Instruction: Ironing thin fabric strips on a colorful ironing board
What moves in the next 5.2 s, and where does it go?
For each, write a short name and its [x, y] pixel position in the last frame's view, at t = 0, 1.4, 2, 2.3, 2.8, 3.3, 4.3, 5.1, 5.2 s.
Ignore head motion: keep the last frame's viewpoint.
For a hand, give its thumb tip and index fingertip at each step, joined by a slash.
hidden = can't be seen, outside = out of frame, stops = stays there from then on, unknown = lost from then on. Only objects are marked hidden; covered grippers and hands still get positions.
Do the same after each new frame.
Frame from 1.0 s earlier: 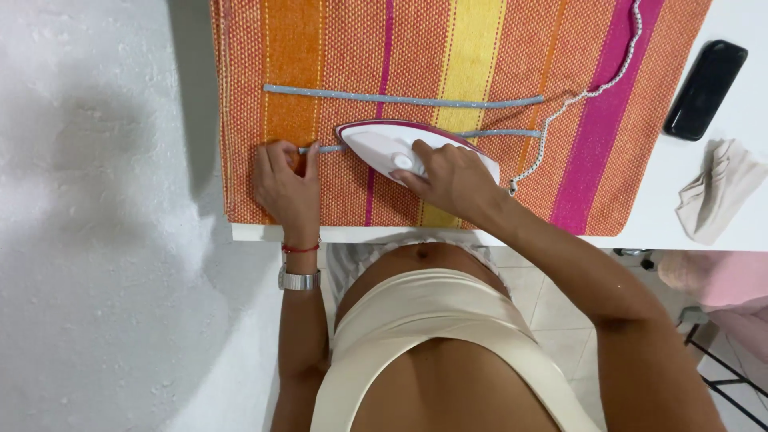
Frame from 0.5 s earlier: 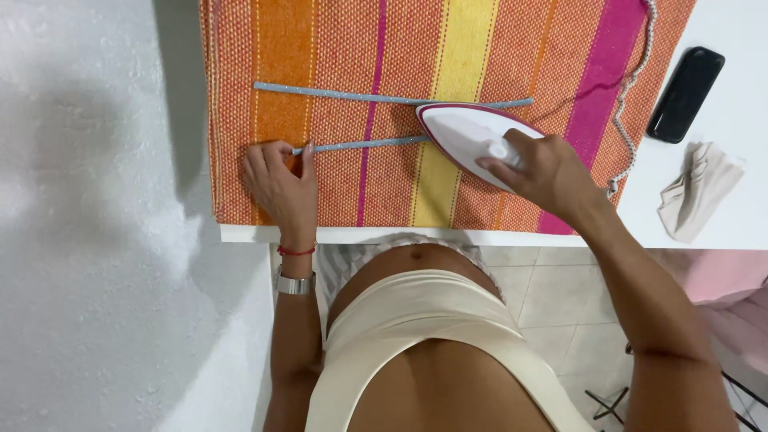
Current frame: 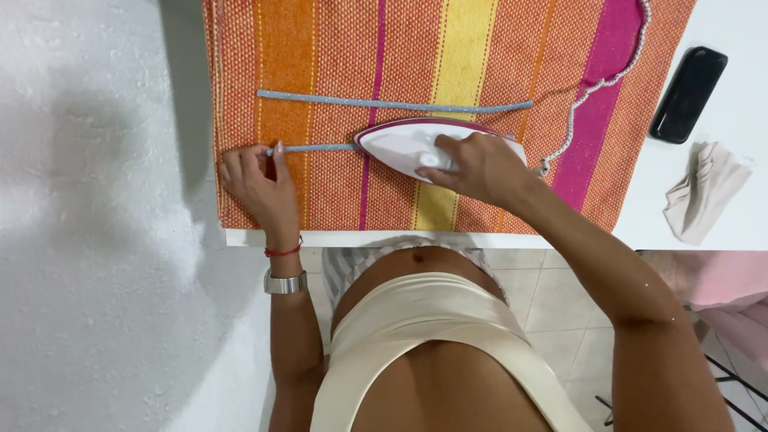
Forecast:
white and magenta iron: [437, 150] [393, 151] [380, 147] [366, 150] [369, 151] [416, 195] [457, 151] [416, 153] [414, 151]
thin blue-gray fabric strip: [343, 148] [296, 147] [289, 149] [471, 140] [469, 141] [384, 145] [358, 147] [318, 149] [317, 148]
left hand: [279, 142]/[268, 154] [269, 141]/[261, 152] [267, 141]/[261, 154] [267, 142]/[261, 153] [268, 142]/[261, 153] [269, 141]/[262, 153] [260, 144]/[258, 159] stops
right hand: [424, 172]/[440, 155] [378, 173]/[393, 150] [362, 170]/[381, 150] [348, 175]/[366, 150] [351, 174]/[372, 153] [405, 224]/[417, 199] [442, 172]/[460, 158] [401, 176]/[419, 158] [399, 173]/[416, 158]

